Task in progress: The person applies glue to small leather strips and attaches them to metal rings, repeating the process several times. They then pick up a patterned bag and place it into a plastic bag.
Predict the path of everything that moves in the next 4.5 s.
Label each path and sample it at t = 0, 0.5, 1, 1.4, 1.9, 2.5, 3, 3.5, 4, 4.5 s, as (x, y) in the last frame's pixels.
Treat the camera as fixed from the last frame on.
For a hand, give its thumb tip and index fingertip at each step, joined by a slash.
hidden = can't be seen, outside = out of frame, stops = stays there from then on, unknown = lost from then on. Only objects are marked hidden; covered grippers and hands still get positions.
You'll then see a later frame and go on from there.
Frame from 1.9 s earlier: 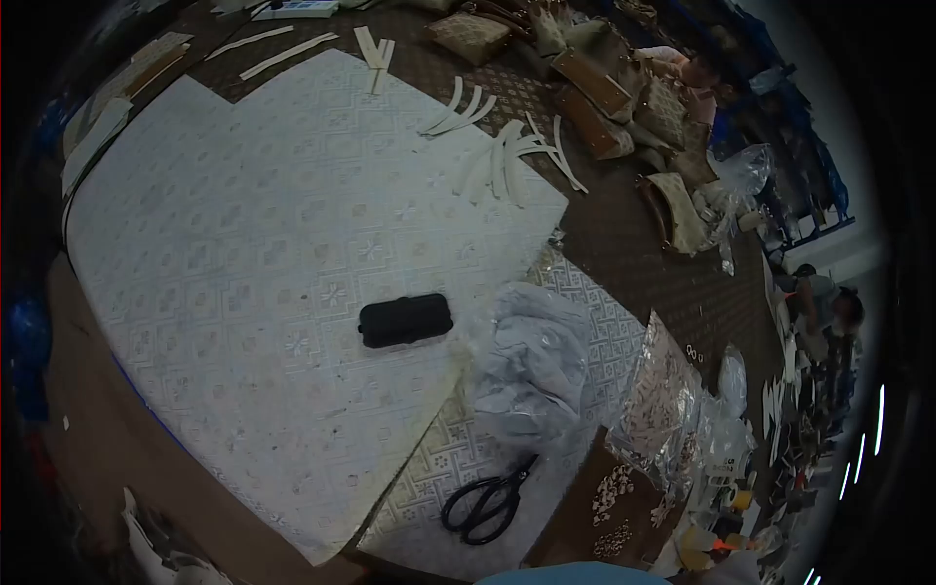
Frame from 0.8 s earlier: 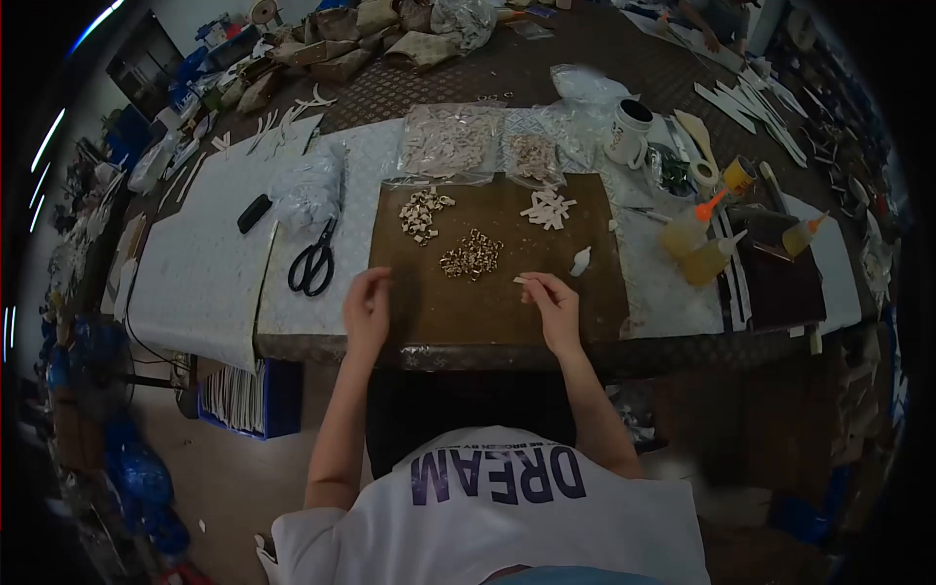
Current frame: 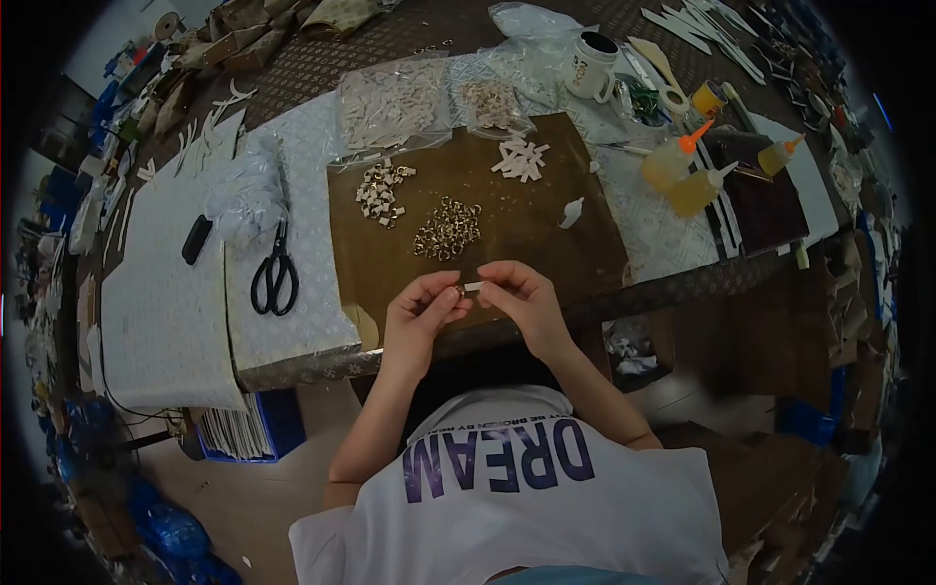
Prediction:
small white glue bottle: (572, 214) (572, 214) (572, 214) (572, 214) (546, 239) (502, 300) (500, 306) (506, 304) (517, 285) (550, 256)
small cream leather strip: (472, 287) (435, 307) (466, 307) (470, 293) (463, 288) (458, 297) (460, 304) stops
small gold metal ring: (461, 290) (442, 305) (466, 306) (473, 294) (466, 288) (457, 298) (460, 302) (458, 305) (455, 304) (466, 306)
left hand: (450, 291)/(457, 281) (427, 309)/(436, 294) (458, 308)/(460, 295) (462, 301)/(463, 287) (450, 293)/(452, 281) (446, 300)/(448, 286) (452, 306)/(454, 295) (447, 306)/(452, 294) (442, 306)/(448, 294) (454, 308)/(455, 299)
right hand: (489, 287)/(482, 277) (450, 304)/(446, 294) (475, 309)/(477, 305) (542, 254)/(559, 238) (539, 259)/(541, 232) (503, 312)/(501, 283) (503, 320)/(497, 293) (508, 316)/(502, 287) (520, 297)/(515, 274) (543, 269)/(547, 245)

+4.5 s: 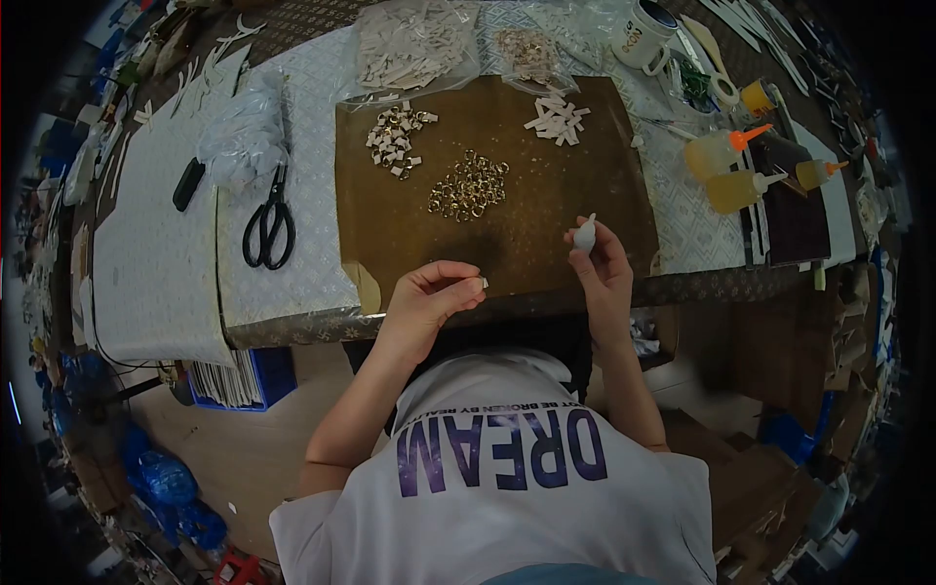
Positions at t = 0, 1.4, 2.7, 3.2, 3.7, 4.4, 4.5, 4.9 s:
small white glue bottle: (585, 235) (619, 208) stops
small cream leather strip: (483, 282) (437, 266) (466, 292) (426, 217) hidden hidden hidden hidden
small gold metal ring: (486, 282) hidden (465, 292) (425, 216) hidden hidden hidden hidden
small cream leather strip: hidden hidden hidden (468, 254) (503, 245) (478, 272) stops
small gold metal ring: hidden hidden hidden hidden (444, 210) (469, 273) (475, 277) (481, 277)
left hand: (473, 284)/(474, 272) (438, 263)/(409, 279) (456, 297)/(457, 289) (416, 216)/(418, 206) (438, 211)/(432, 203) (457, 270)/(469, 257) (461, 275)/(471, 261) (463, 276)/(476, 264)
right hand: (576, 250)/(583, 222) (543, 138)/(549, 134) (474, 302)/(478, 292) (478, 264)/(472, 256) (517, 250)/(508, 245) (495, 270)/(488, 266) (491, 275)/(483, 271) (494, 282)/(495, 272)

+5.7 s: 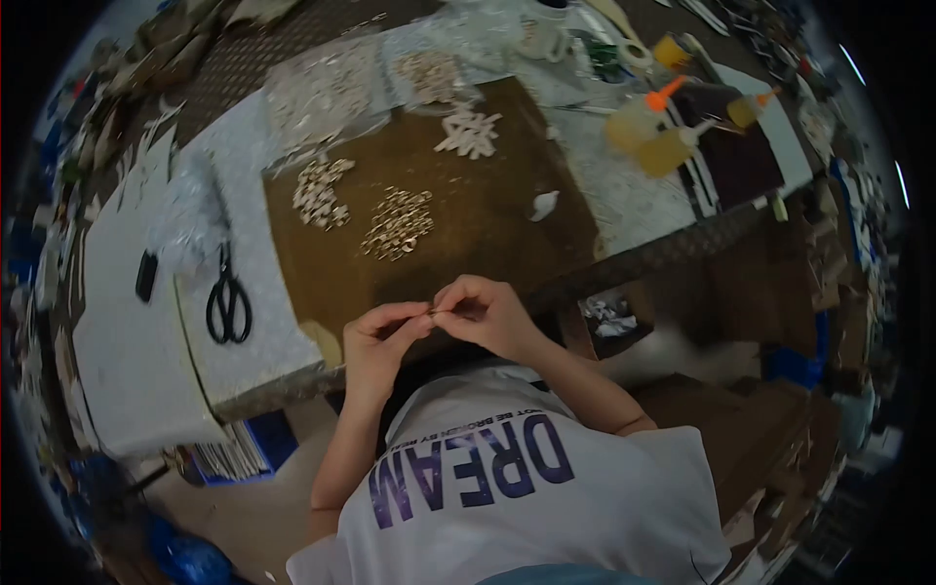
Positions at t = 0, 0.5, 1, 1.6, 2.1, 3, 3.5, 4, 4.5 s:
small white glue bottle: (544, 205) (544, 205) (546, 225) (511, 272) (461, 295) (453, 301) (476, 259) (526, 228) (554, 213)
small cream leather strip: (431, 310) (433, 275) (429, 278) (417, 279) (408, 299) (413, 304) stops
small gold metal ring: (431, 309) (437, 273) (433, 276) (420, 277) (405, 303) (413, 303) (407, 306) (421, 308) (417, 308)
left hand: (421, 321)/(420, 306) (421, 275)/(424, 263) (431, 270)/(432, 257) (407, 282)/(407, 267) (391, 306)/(393, 291) (401, 308)/(404, 295) (393, 308)/(397, 295) (406, 311)/(407, 299) (406, 308)/(401, 301)
right hand: (440, 321)/(446, 315) (548, 230)/(587, 202) (542, 245)/(549, 217) (512, 298)/(512, 251) (469, 313)/(460, 279) (464, 314)/(454, 288) (494, 264)/(478, 251) (541, 242)/(527, 214) (547, 216)/(562, 197)

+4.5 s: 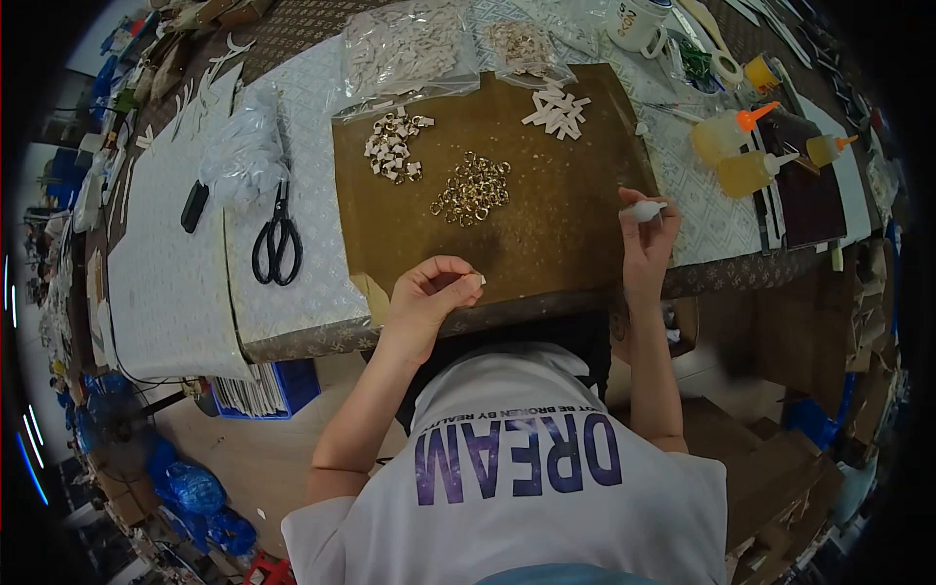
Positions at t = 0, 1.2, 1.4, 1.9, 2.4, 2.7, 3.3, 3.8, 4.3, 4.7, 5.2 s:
small cream leather strip: (481, 279) (465, 271) (465, 270) (466, 266) (491, 279) (490, 282) (434, 215) hidden hidden hidden hidden
small gold metal ring: (484, 281) hidden hidden hidden hidden hidden (436, 214) hidden hidden hidden hidden
small cream leather strip: hidden hidden hidden hidden hidden hidden (491, 250) (521, 246) (471, 65) (468, 78) (465, 81)
left hand: (472, 279)/(468, 270) (468, 268)/(436, 288) (468, 267)/(434, 287) (469, 269)/(437, 286) (481, 289)/(482, 276) (482, 289)/(487, 276) (421, 211)/(428, 202) (436, 209)/(432, 199) (360, 66)/(363, 65) outside outside
right hand: (629, 213)/(647, 196) (530, 118)/(534, 114) (525, 107)/(529, 104) (532, 222)/(525, 216) (498, 289)/(498, 280) (493, 297)/(498, 297) (505, 264)/(493, 254) (532, 248)/(526, 242) (474, 73)/(474, 70) (475, 81)/(478, 76) (472, 84)/(475, 79)

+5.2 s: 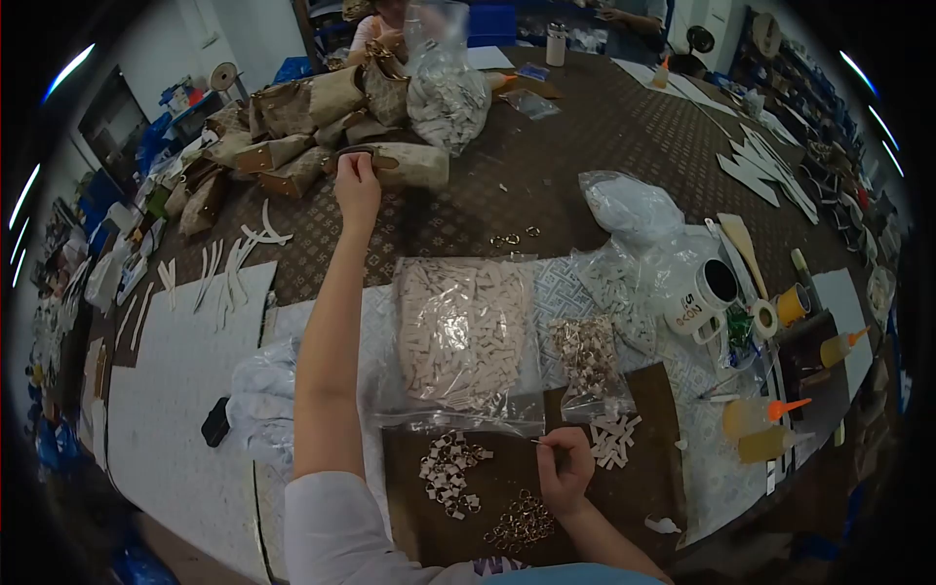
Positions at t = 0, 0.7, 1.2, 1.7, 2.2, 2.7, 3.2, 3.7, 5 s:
beige patterned handbag: (402, 165) (421, 392) (430, 397) (436, 389) (402, 331) (302, 401) (303, 421) (339, 398) (331, 152)
left hand: (367, 154)/(368, 159) (365, 315)/(380, 318) (372, 331)/(387, 338) (371, 328)/(388, 338) (223, 274)/(227, 290) (215, 308)/(212, 319) (198, 322)/(203, 338) (189, 327)/(199, 349) (401, 390)/(409, 379)

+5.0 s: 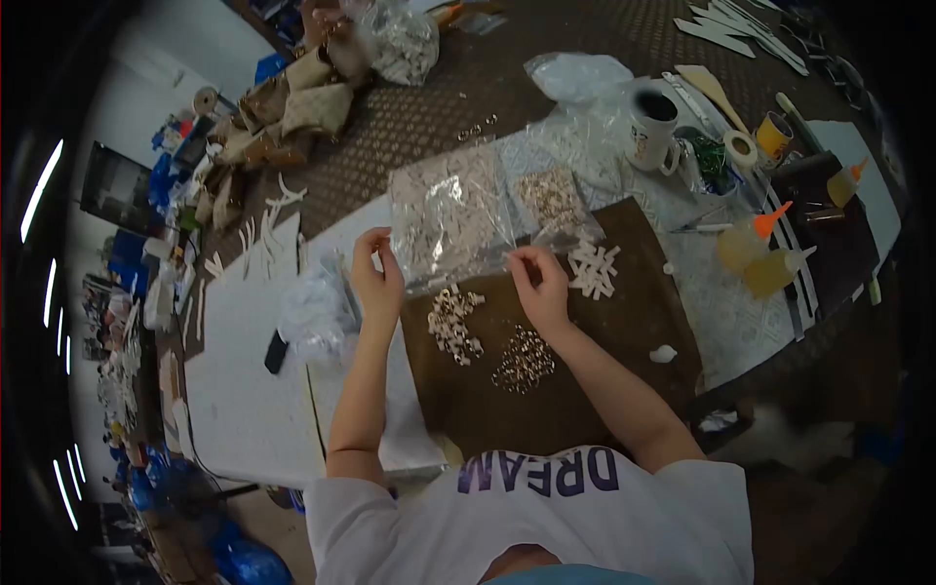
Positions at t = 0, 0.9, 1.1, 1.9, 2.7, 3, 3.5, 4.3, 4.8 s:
small cream leather strip: (509, 254) (505, 263) (491, 279) (553, 335) (507, 435) (509, 442) (509, 455) (532, 453) (523, 436)
small gold metal ring: hidden hidden hidden hidden (501, 434) (507, 442) (509, 454) (532, 452) (524, 436)
left hand: (382, 245)/(385, 233) (484, 356)/(459, 325) (482, 333)/(460, 308) (514, 351)/(518, 339) (493, 436)/(501, 423) (494, 442)/(505, 429) (501, 458)/(504, 446) (525, 458)/(526, 446) (511, 439)/(514, 425)
right hand: (514, 260)/(517, 256) (509, 270)/(507, 267) (497, 282)/(496, 278) (560, 341)/(557, 335) (514, 438)/(510, 434) (521, 444)/(517, 439) (513, 463)/(515, 455) (538, 460)/(542, 457) (665, 386)/(699, 367)

